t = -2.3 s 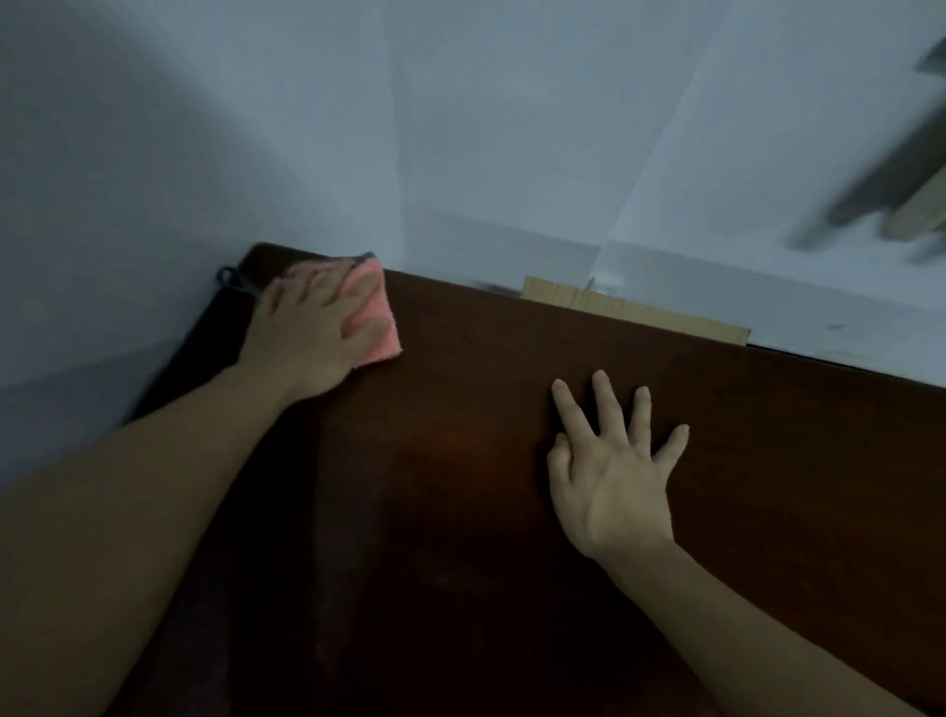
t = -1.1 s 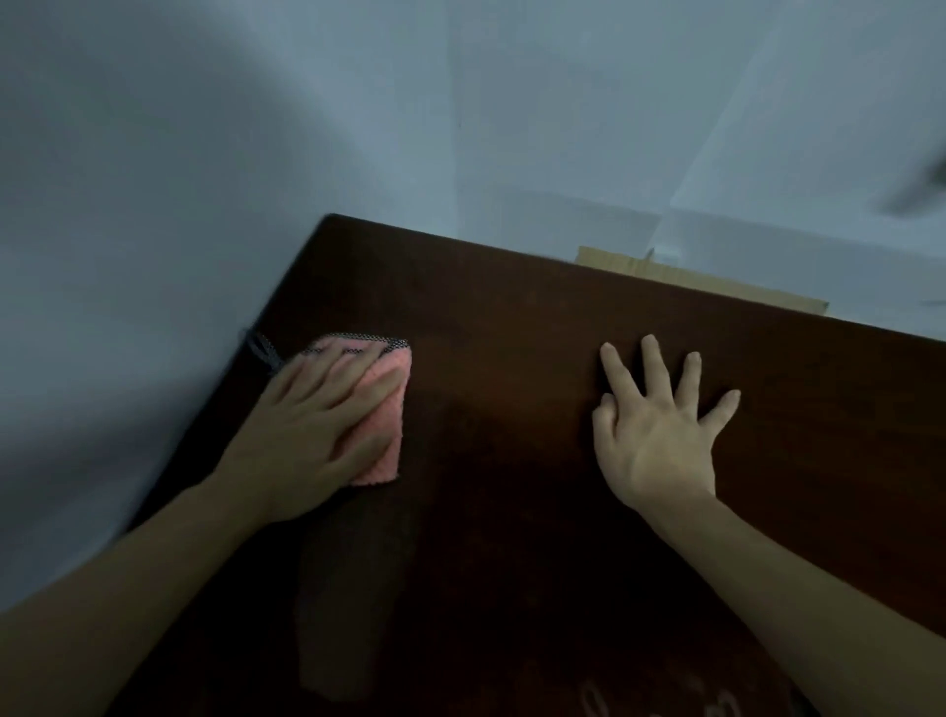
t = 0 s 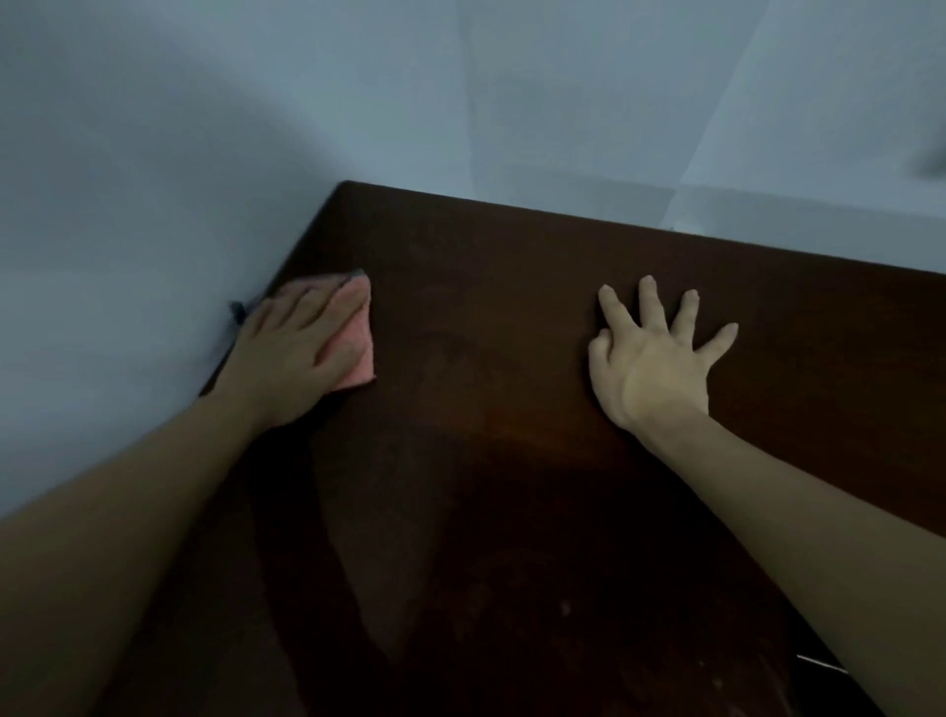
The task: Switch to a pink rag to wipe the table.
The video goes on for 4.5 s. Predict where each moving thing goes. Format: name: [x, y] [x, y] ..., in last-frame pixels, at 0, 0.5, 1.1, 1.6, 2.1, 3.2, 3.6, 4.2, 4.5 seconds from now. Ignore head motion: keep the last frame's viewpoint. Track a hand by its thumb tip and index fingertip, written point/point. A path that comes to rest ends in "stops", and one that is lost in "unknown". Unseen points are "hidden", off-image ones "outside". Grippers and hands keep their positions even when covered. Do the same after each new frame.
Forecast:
pink rag with dark trim and loop: [316, 333] [344, 486] [432, 446] [488, 379] [529, 475] [637, 405] [611, 459] [636, 543] [697, 410]
left hand: [353, 343]/[358, 286] [368, 524]/[404, 451] [472, 484]/[497, 407] [538, 400]/[537, 333] [442, 399]/[454, 345] [456, 389]/[468, 330] [476, 395]/[491, 336] [536, 401]/[548, 342] [562, 417]/[574, 358]
right hand: [600, 329]/[609, 284] [610, 325]/[613, 290] [703, 424]/[702, 378] [731, 470]/[728, 413] [604, 445]/[617, 386] [566, 356]/[587, 310] [541, 458]/[550, 380] [540, 549]/[547, 460] [614, 399]/[631, 333]

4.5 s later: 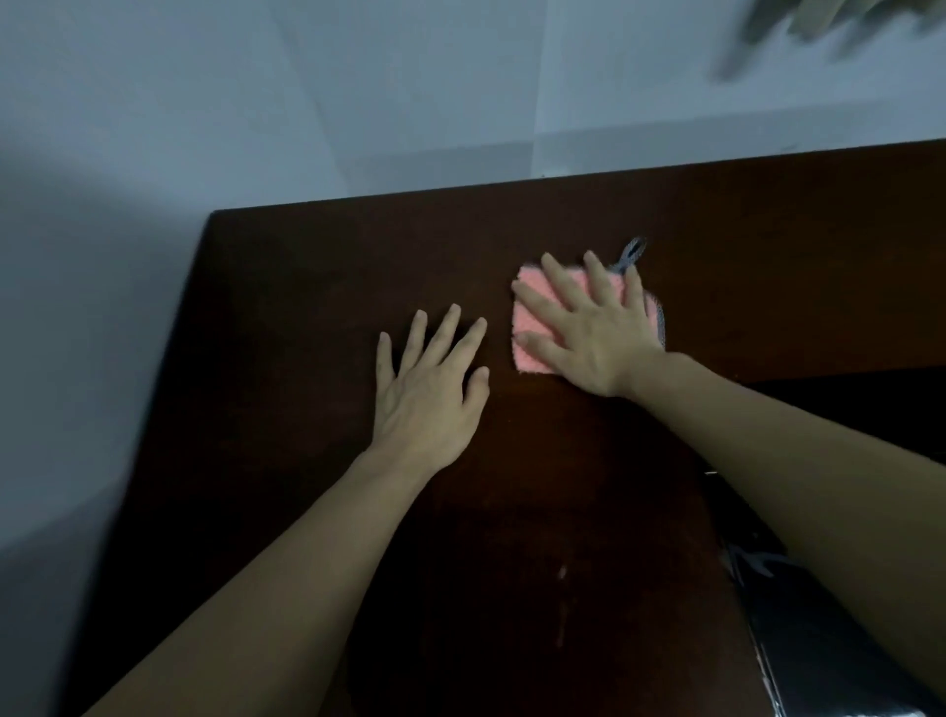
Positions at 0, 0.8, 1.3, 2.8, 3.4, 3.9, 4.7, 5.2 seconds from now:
pink rag with dark trim and loop: [587, 319] [651, 373] [739, 482] [877, 393] [885, 363] [911, 462] [881, 407] [889, 353]
left hand: [484, 362]/[479, 309] [546, 351]/[542, 299] [567, 346]/[562, 294] [684, 365]/[677, 308] [767, 350]/[727, 297] stops
right hand: [521, 332]/[519, 274] [585, 381]/[578, 315] [671, 502]/[663, 426] [834, 394]/[798, 324] [814, 367]/[810, 299] [887, 495]/[825, 420] [822, 419]/[805, 349] [825, 357]/[816, 292]

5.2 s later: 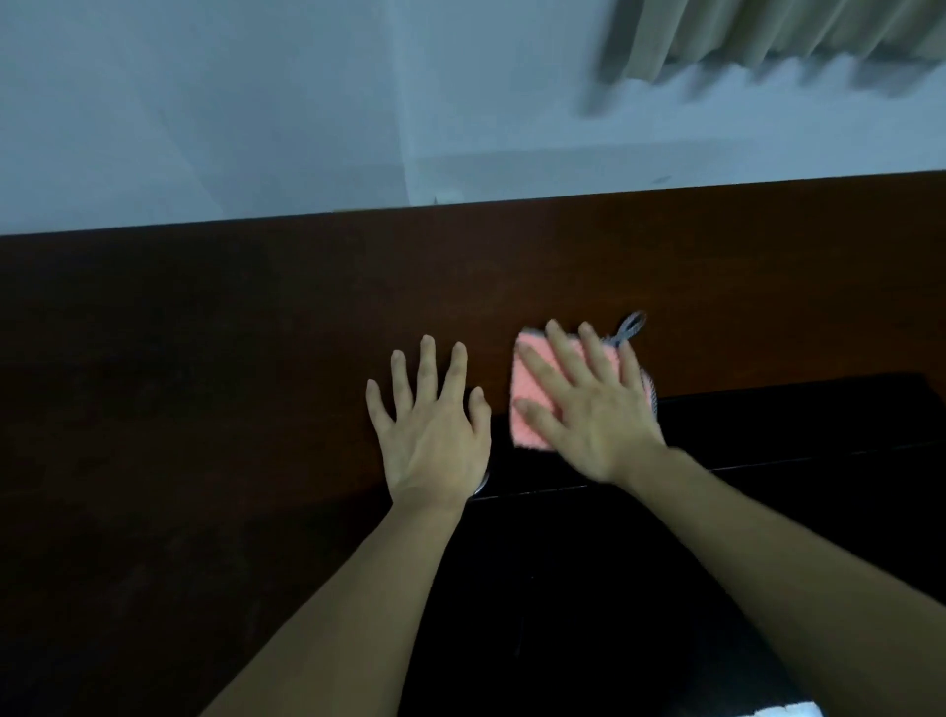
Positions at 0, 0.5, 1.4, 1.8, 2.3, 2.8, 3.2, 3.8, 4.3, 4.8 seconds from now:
pink rag with dark trim and loop: [582, 390] [622, 441] [629, 324] [676, 459] [659, 410] [658, 322] [696, 462] [707, 443] [712, 322] [741, 356]
left hand: [476, 385]/[457, 336] [500, 381]/[475, 326] [519, 375]/[509, 331] [520, 377]/[508, 332] [524, 377]/[509, 328] [526, 376]/[512, 325] [526, 376]/[510, 325] [527, 377]/[510, 327] [630, 373]/[614, 325] [624, 373]/[610, 325]
right hand: [523, 394]/[527, 332] [569, 460]/[553, 389] [579, 338]/[566, 287] [633, 490]/[597, 424] [605, 419]/[593, 356] [605, 326]/[603, 276] [645, 488]/[622, 416] [655, 463]/[629, 398] [664, 331]/[650, 281] [695, 371]/[669, 313]

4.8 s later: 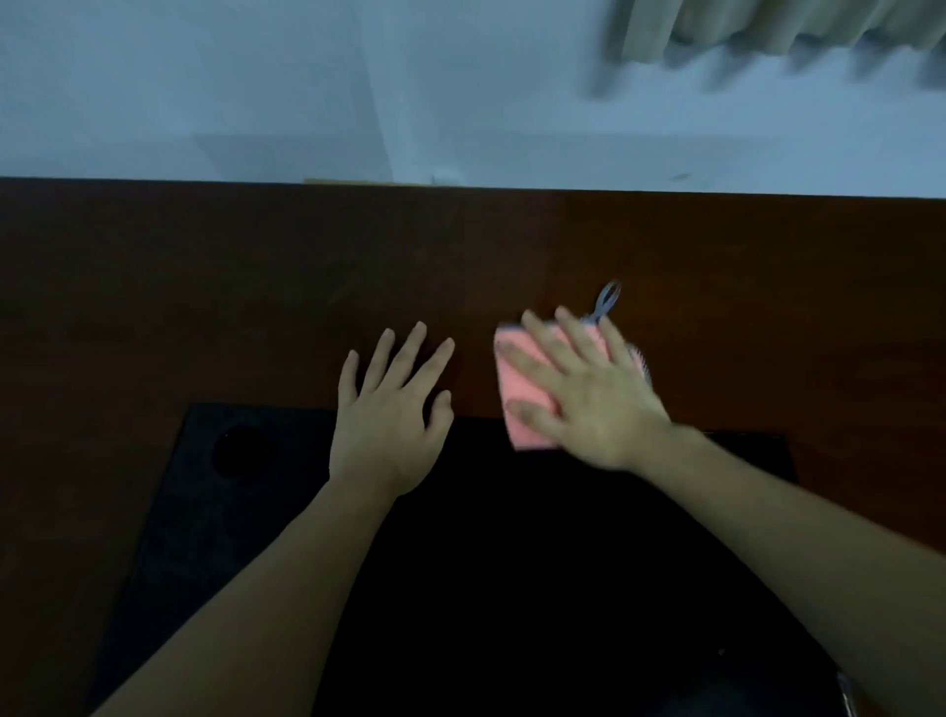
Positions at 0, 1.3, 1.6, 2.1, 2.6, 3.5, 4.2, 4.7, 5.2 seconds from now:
pink rag with dark trim and loop: [571, 386] [562, 470] [608, 353] [606, 439] [627, 518] [697, 433] [713, 466] [710, 495] [737, 375]
left hand: [444, 385]/[447, 332] [445, 384]/[446, 330] [445, 385]/[448, 331] [460, 392]/[448, 334] [513, 382]/[499, 321] [551, 398]/[538, 338] stops
right hand: [515, 395]/[506, 328] [512, 485]/[507, 408] [547, 347]/[562, 290] [549, 441]/[554, 370] [565, 541]/[559, 458] [640, 447]/[623, 375] [656, 479]/[642, 400] [642, 495]/[644, 419] [671, 364]/[687, 307]

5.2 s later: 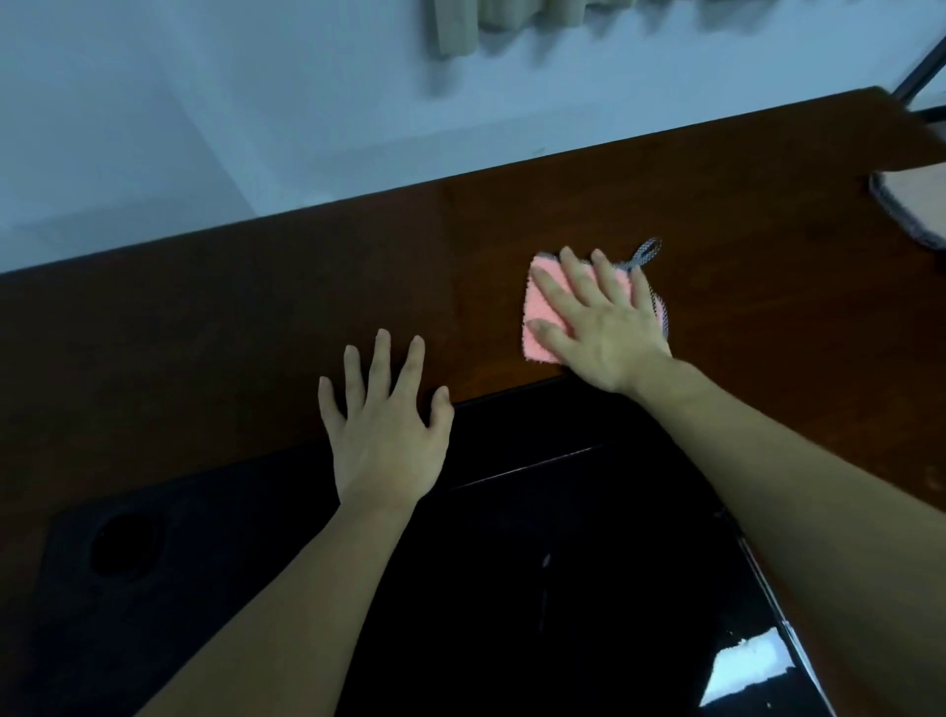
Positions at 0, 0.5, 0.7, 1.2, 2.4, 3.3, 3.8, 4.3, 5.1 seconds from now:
pink rag with dark trim and loop: [594, 312] [618, 345] [599, 274] [660, 363] [688, 365] [689, 424] [676, 313] [693, 292] [715, 246]
left hand: [440, 383]/[413, 332] [438, 383]/[410, 332] [439, 383]/[413, 330] [542, 353]/[521, 306] [542, 353]/[518, 305] [543, 352]/[519, 303] [546, 352]/[523, 303] [544, 355]/[521, 306] [644, 316]/[615, 271]
right hand: [536, 319]/[538, 264] [563, 359]/[552, 297] [545, 285]/[542, 237] [610, 387]/[585, 320] [636, 387]/[609, 324] [638, 457]/[610, 389] [621, 327]/[608, 270] [646, 311]/[620, 254] [668, 267]/[649, 216]

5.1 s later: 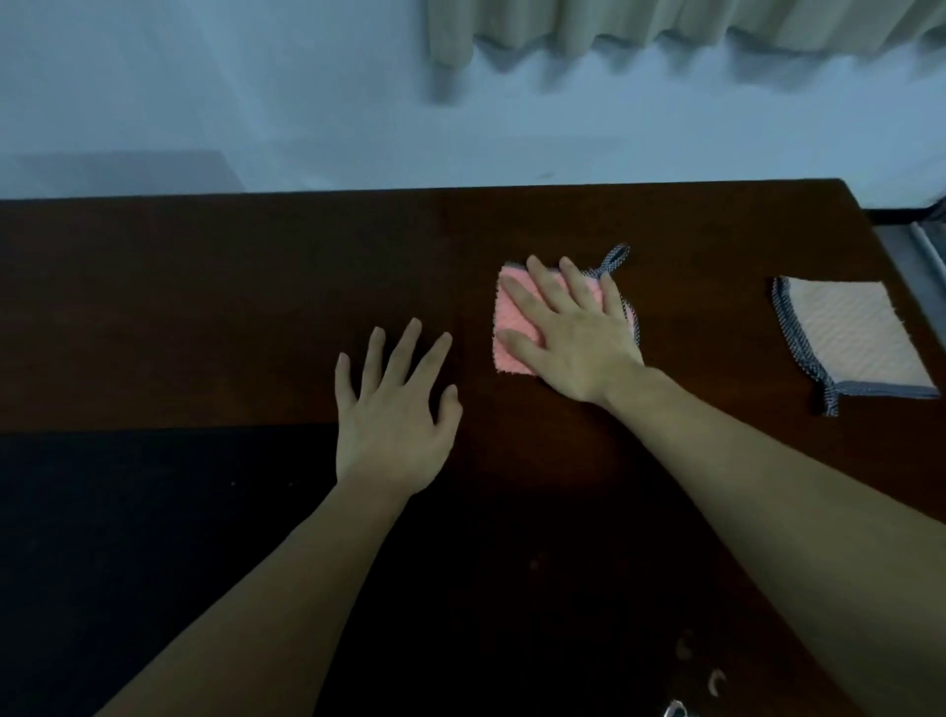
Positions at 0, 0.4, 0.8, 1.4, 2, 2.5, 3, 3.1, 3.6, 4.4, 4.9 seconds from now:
pink rag with dark trim and loop: [565, 321] [579, 480] [584, 329] [619, 382] [614, 490] [636, 453] [675, 343] [676, 346] [691, 402] [724, 406] [746, 451]
left hand: [452, 380]/[443, 325] [452, 382]/[443, 326] [452, 383]/[443, 327] [452, 381]/[445, 326] [461, 387]/[445, 327] [472, 388]/[445, 325] [560, 366]/[547, 310] [560, 367]/[546, 311] [558, 365]/[544, 309] [604, 354]/[596, 302] [652, 313]/[646, 264]
right hand: [504, 332]/[508, 274] [523, 510]/[508, 435] [524, 332]/[533, 275] [553, 378]/[568, 315] [549, 500]/[558, 416] [576, 460]/[578, 383] [620, 349]/[621, 290] [623, 354]/[623, 294] [645, 412]/[634, 342] [685, 416]/[671, 345] [815, 365]/[813, 310]

